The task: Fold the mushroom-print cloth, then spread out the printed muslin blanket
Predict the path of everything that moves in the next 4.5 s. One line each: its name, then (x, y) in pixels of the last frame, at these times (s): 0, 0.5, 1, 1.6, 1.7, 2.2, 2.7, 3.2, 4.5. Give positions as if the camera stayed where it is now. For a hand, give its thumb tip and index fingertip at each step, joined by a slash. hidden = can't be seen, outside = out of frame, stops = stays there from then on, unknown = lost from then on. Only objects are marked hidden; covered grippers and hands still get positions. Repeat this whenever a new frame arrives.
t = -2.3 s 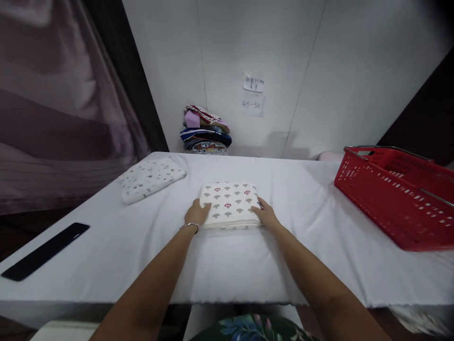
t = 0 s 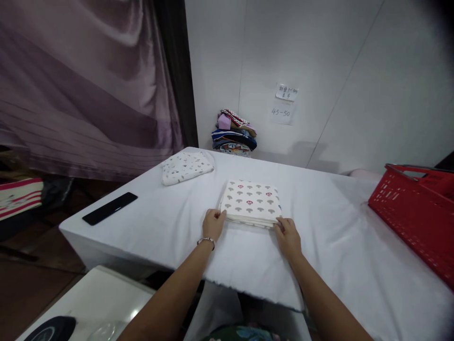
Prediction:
left hand: (224, 211)/(221, 217) (221, 212)/(219, 216) (221, 211)/(219, 209) (222, 211)/(220, 208) (228, 213)/(228, 208) (236, 217)/(238, 214) (245, 217)/(247, 215) stops
right hand: (276, 225)/(275, 219) (277, 225)/(275, 220) (279, 224)/(277, 220) (279, 225)/(276, 219) (278, 225)/(274, 218) (274, 223)/(269, 220) (263, 220)/(260, 217) (264, 221)/(260, 217) (268, 222)/(262, 218)

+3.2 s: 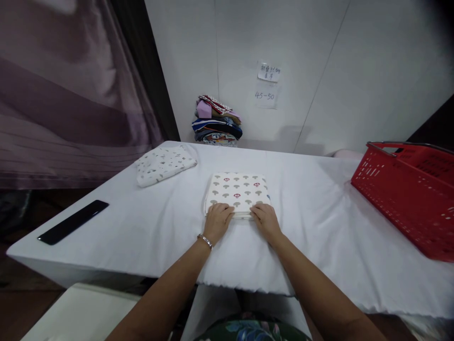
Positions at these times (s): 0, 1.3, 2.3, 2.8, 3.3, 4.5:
right hand: (253, 213)/(249, 210) (257, 214)/(251, 211) (258, 219)/(255, 215) (262, 211)/(256, 208) (268, 216)/(260, 210) (268, 216)/(270, 206)

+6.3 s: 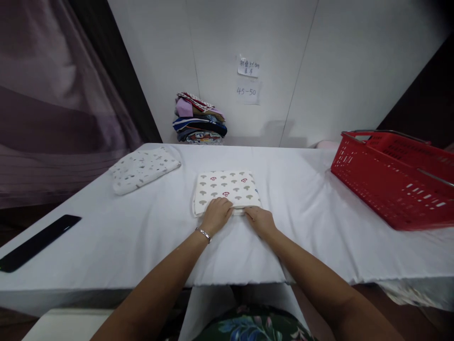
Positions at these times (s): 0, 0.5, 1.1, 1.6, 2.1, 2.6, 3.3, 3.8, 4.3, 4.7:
right hand: (247, 213)/(243, 211) (247, 211)/(244, 211) (252, 213)/(248, 213) (248, 212)/(245, 211) (248, 211)/(244, 207) (249, 212)/(245, 211) (248, 212)/(246, 212) (255, 210)/(251, 207) (255, 208)/(256, 203) (255, 207)/(254, 200)

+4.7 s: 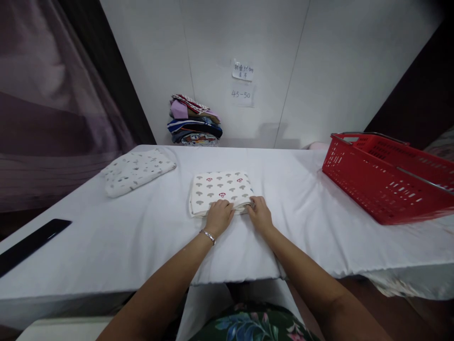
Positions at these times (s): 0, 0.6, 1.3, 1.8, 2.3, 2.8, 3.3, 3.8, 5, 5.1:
folded mushroom-print cloth: (222, 192) (222, 192) (222, 193) (221, 193) (236, 204) (237, 204) (237, 204) (234, 201) (225, 197) (222, 199)
left hand: (233, 211)/(233, 207) (232, 212)/(234, 207) (205, 215)/(210, 211) (198, 200)/(190, 194) (223, 224)/(215, 214) (210, 194)/(205, 191) (207, 186)/(208, 191) (210, 196)/(210, 195) (194, 208)/(199, 205) (193, 196)/(195, 195)
right hand: (250, 206)/(249, 199) (255, 206)/(250, 201) (241, 215)/(234, 204) (244, 192)/(246, 183) (259, 189)/(253, 177) (234, 202)/(232, 192) (248, 184)/(252, 177) unknown

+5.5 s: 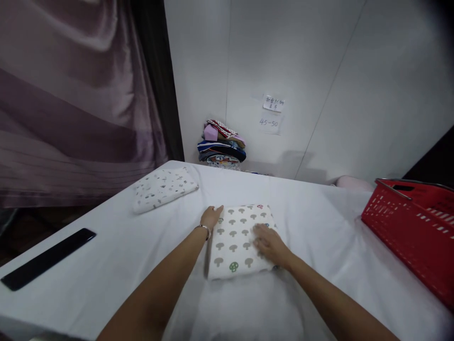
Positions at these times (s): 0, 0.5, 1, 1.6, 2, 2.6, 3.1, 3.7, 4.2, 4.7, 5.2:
folded mushroom-print cloth: (243, 240) (244, 241) (242, 242) (242, 240) (243, 239) (257, 237) (260, 234) (261, 234) (259, 237) stops
left hand: (222, 207)/(216, 208) (217, 208)/(216, 207) (227, 212)/(223, 202) (235, 220)/(229, 210) (227, 218)/(221, 208) (228, 244)/(218, 231) (220, 238)/(223, 229) (229, 225)/(225, 231) (238, 254)/(230, 262) (229, 236)/(229, 240) (230, 238)/(229, 241)
right hand: (257, 239)/(255, 227) (261, 206)/(264, 202) (253, 212)/(253, 203) (251, 217)/(255, 207) (269, 241)/(272, 228) (288, 222)/(288, 211) (254, 263)/(251, 246) (266, 260)/(264, 246) (283, 242)/(281, 226) (234, 242)/(237, 240) (237, 242)/(235, 242)

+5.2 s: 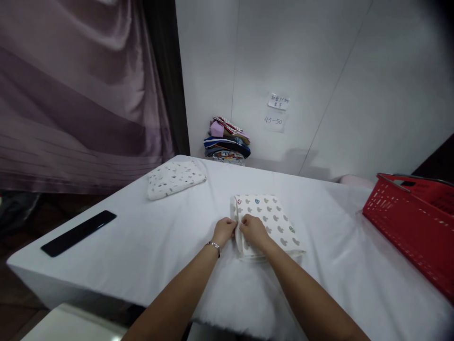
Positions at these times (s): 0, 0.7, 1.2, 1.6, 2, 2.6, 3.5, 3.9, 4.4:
left hand: (236, 223)/(235, 226) (242, 206)/(237, 213) unknown
right hand: (243, 225)/(241, 226) (243, 227)/(241, 228) (239, 229)/(236, 231) (231, 244)/(231, 243) (225, 257)/(223, 247) (232, 274)/(226, 269) (282, 216)/(278, 207) (266, 247)/(265, 243) (266, 244)/(262, 245)

